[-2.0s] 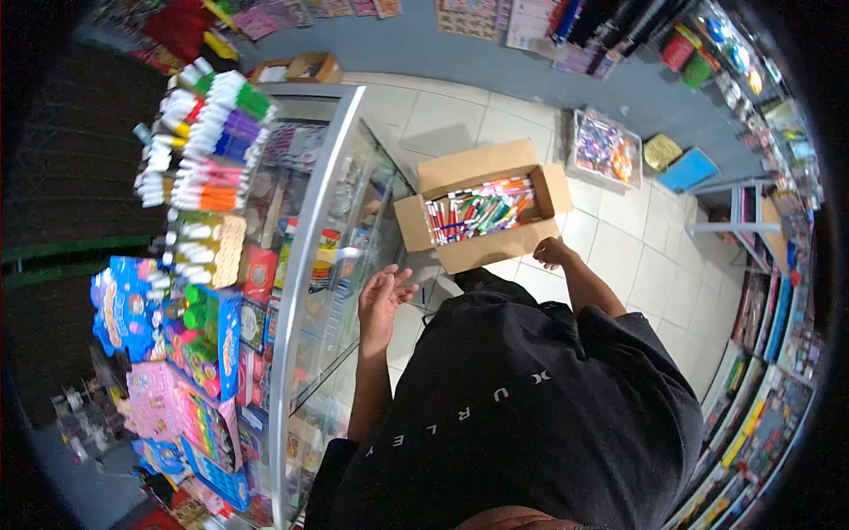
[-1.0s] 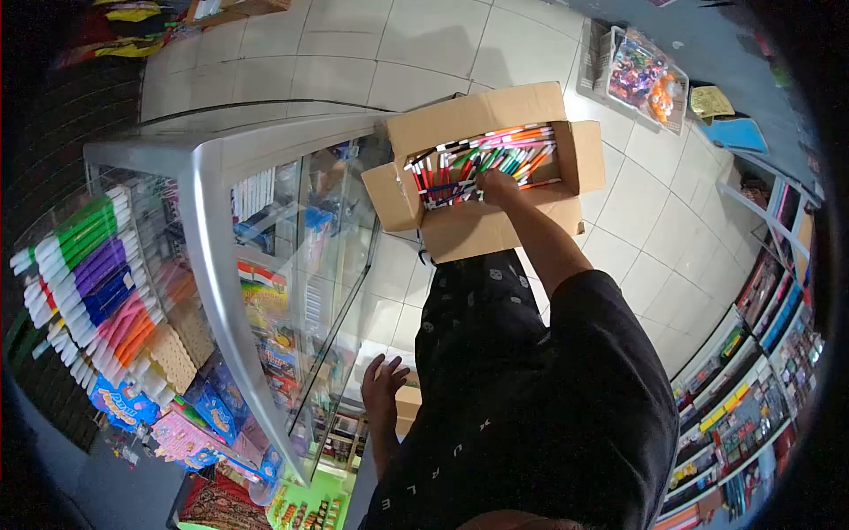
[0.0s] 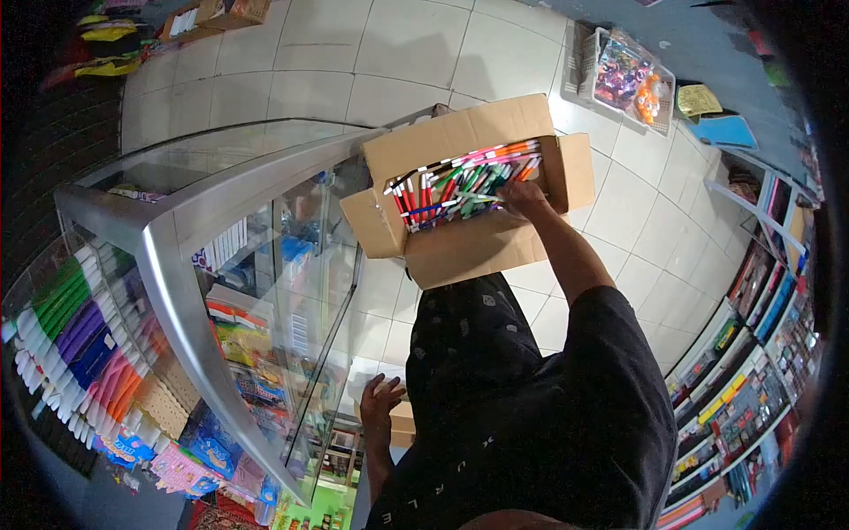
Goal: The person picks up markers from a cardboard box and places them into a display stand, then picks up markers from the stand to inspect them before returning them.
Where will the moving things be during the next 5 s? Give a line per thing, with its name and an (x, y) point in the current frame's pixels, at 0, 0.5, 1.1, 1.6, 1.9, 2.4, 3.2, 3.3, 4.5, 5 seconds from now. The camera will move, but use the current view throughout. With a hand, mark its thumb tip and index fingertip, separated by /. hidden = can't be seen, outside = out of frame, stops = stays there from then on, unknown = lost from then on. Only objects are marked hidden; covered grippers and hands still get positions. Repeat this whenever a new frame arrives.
green marker with white cap: hidden hidden hidden hidden (434, 246) (227, 499) (259, 491) (261, 488) (271, 490) (281, 476)
yellow marker with white cap: hidden hidden hidden (490, 207) (445, 244) (244, 508) (265, 489) (264, 484) (270, 489) hidden
orange marker with white cap: hidden hidden hidden hidden hidden (243, 506) (257, 490) (259, 486) (269, 489) (211, 474)
left hand: (386, 387)/(383, 376) (386, 390)/(384, 380) (375, 392)/(375, 379) (353, 400)/(350, 382) (329, 412)/(326, 390) (281, 484)/(273, 462) (260, 487)/(257, 475) (262, 485)/(259, 472) (275, 494)/(266, 474) (282, 483)/(276, 458)
right hand: (505, 196)/(504, 193) (503, 179)/(497, 173) (508, 182)/(511, 182) (483, 221)/(496, 216) (443, 269)/(463, 265) (256, 509)/(260, 494) (285, 506)/(279, 492) (287, 497)/(283, 485) (302, 495)/(295, 491) (216, 482)/(212, 475)

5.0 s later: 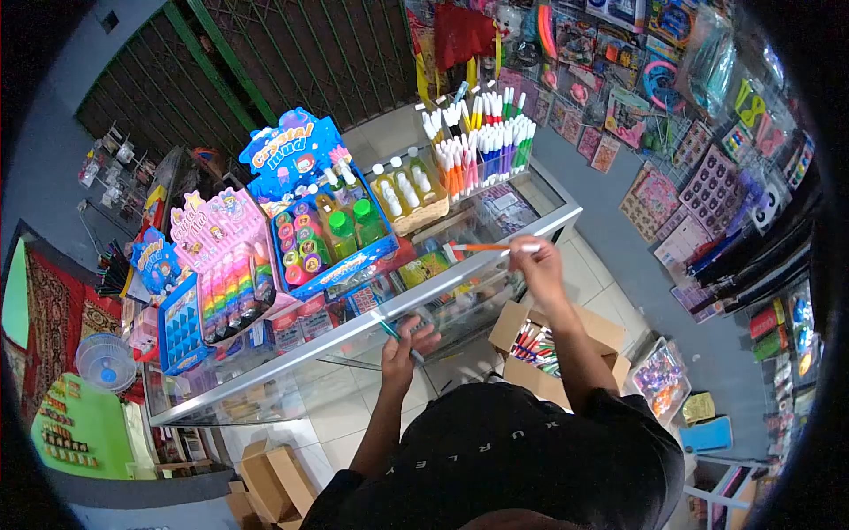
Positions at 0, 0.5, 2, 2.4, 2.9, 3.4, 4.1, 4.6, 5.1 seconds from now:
green marker with white cap: (394, 334) (385, 352) (379, 364) (380, 365) (378, 364) (359, 324) (426, 330) (429, 329) (546, 81)
orange marker with white cap: (491, 246) (469, 130) (447, 129) (442, 131) hidden hidden hidden hidden hidden
left hand: (405, 332)/(418, 320) (396, 350)/(409, 338) (390, 364)/(404, 353) (391, 365)/(404, 356) (387, 364)/(401, 354) (370, 325)/(390, 310) (425, 331)/(432, 308) (417, 342)/(424, 318) (424, 357)/(414, 331)
right hand: (514, 247)/(512, 245) (482, 117)/(489, 120) (441, 117)/(449, 115) (437, 123)/(437, 102) (436, 143)/(440, 140) (437, 152)/(441, 145) (506, 261)/(504, 261) (447, 320)/(444, 316) (537, 78)/(545, 84)

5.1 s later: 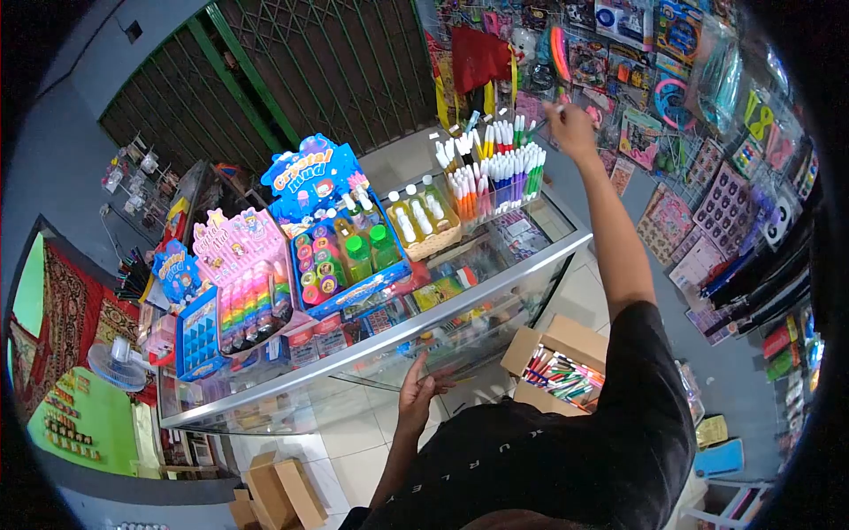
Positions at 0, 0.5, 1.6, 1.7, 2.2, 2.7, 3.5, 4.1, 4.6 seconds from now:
green marker with white cap: (553, 109) (518, 132) hidden hidden hidden hidden hidden hidden hidden
left hand: (431, 378)/(423, 353) (422, 383)/(416, 358) (536, 367)/(538, 362) (536, 365)/(537, 361) (520, 368)/(512, 370) (517, 376)/(510, 379) (520, 373)/(512, 376) (516, 371)/(506, 375) (506, 367)/(502, 369)
right hand: (544, 106)/(553, 111) (522, 105)/(523, 109) (576, 405)/(576, 409) (571, 413)/(570, 417) (574, 392)/(575, 392) (575, 400)/(575, 398) (576, 405)/(577, 407) (584, 399)/(587, 397) (582, 398)/(583, 400)

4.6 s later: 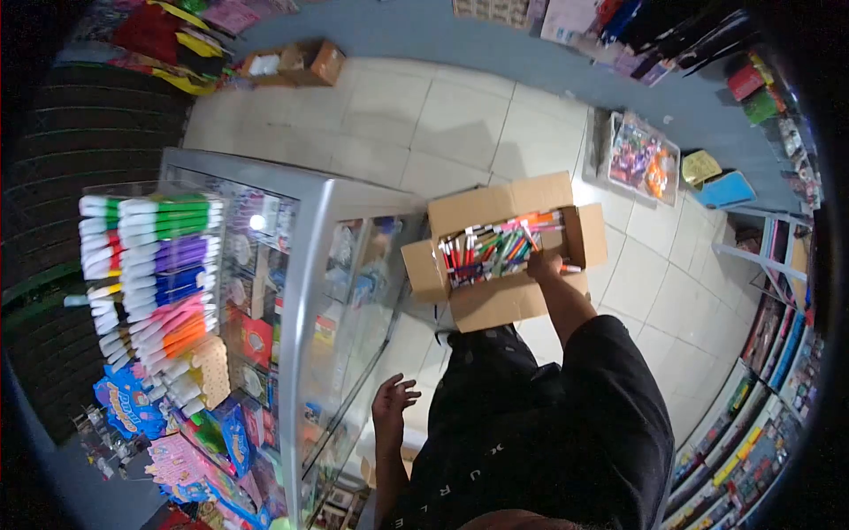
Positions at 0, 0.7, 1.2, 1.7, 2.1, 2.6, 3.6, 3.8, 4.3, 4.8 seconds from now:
orange marker with white cap: hidden hidden hidden hidden (529, 231) hidden hidden (276, 492) (280, 475) (310, 471)
purple marker with white cap: hidden (551, 229) (548, 228) (545, 226) (543, 225) (417, 307) (284, 484) (266, 494) (280, 484) (313, 483)
pink marker with white cap: (565, 269) (533, 277) hidden hidden hidden (416, 331) (274, 484) (262, 496) (278, 486) (311, 483)
left hand: (400, 387)/(402, 377) (398, 384)/(399, 374) (408, 371)/(410, 365) (411, 370)/(413, 363) (407, 378)/(409, 366) (373, 395)/(378, 377) (277, 498)/(283, 481) (256, 498)/(258, 485) (282, 487)/(291, 476) (318, 486)/(321, 473)
right hand: (533, 264)/(537, 263) (538, 235)/(525, 246) (545, 217)/(535, 218) (540, 221)/(533, 223) (528, 232)/(522, 245) (411, 330)/(409, 330) (304, 498)/(320, 477) (288, 506)/(293, 487) (237, 453)/(250, 462) (276, 478)/(281, 483)

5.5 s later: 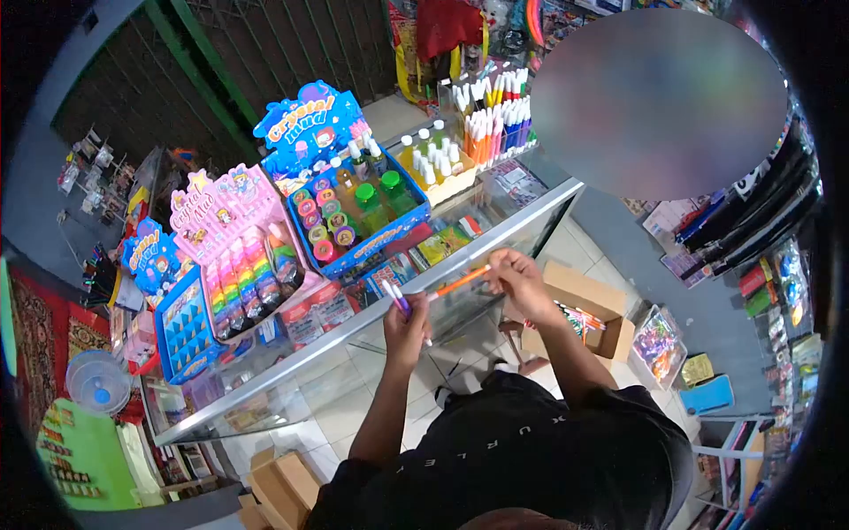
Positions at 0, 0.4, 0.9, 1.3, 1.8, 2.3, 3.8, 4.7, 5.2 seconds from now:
orange marker with white cap: (463, 281) (472, 319) (526, 171) (514, 97) (496, 83) (491, 86) (471, 100) hidden hidden
purple marker with white cap: (403, 305) (427, 297) (429, 327) (434, 327) (435, 338) (432, 345) (428, 358) (462, 270) (492, 282)
pink marker with white cap: (397, 303) (420, 296) (416, 319) (419, 320) (417, 329) (414, 334) (412, 350) (453, 267) (465, 284)
left hand: (424, 299)/(423, 299) (447, 293)/(448, 291) (418, 313)/(435, 307) (420, 315)/(435, 309) (417, 325)/(435, 318) (416, 328)/(432, 321) (414, 344)/(430, 339) (469, 268)/(467, 252) (473, 285)/(478, 282)
right hand: (493, 265)/(488, 265) (479, 326)/(473, 318) (531, 169)/(539, 128) (529, 84)/(533, 65) (504, 70)/(503, 53) (499, 70)/(495, 54) (467, 99)/(464, 77) (492, 246)/(487, 230) (510, 256)/(510, 247)

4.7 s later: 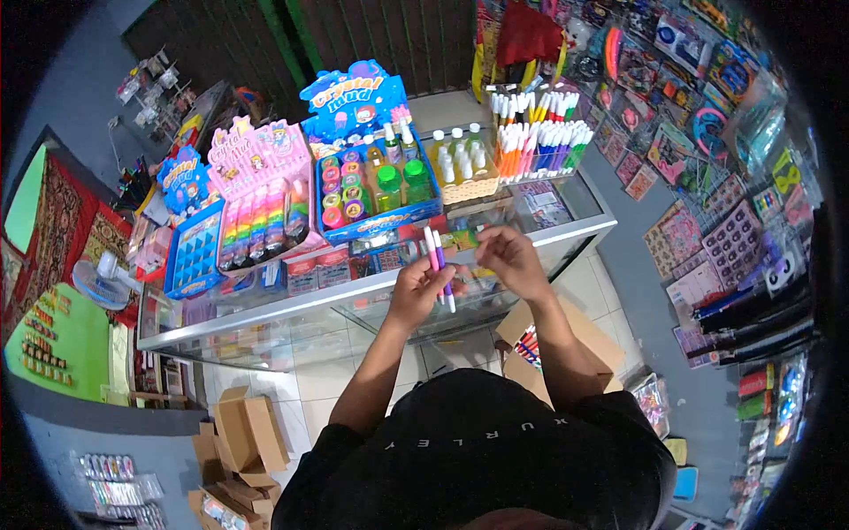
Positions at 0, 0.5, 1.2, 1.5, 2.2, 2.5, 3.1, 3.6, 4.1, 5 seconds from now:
purple marker with white cap: (443, 270) (470, 292) (566, 212) (624, 133) (585, 97) (572, 118) hidden hidden hidden hidden
pink marker with white cap: (435, 265) (445, 285) (422, 300) (415, 307) (405, 316) (402, 318) (404, 320) (406, 315) (407, 317) (447, 284)
left hand: (449, 271)/(454, 255) (451, 289)/(460, 288) (422, 297)/(437, 296) (415, 305)/(429, 302) (405, 314)/(416, 310) (403, 313)/(415, 310) (404, 316)/(418, 313) (407, 313)/(419, 311) (408, 316)/(421, 313) (461, 288)/(464, 284)
right hand: (480, 257)/(480, 240) (497, 272)/(499, 264) (551, 230)/(555, 204) (595, 130)/(590, 130) (579, 103)/(583, 95) (579, 99)/(579, 96) (565, 125)/(573, 128) (582, 140)/(583, 136) (586, 131)/(584, 130) (491, 293)/(495, 288)

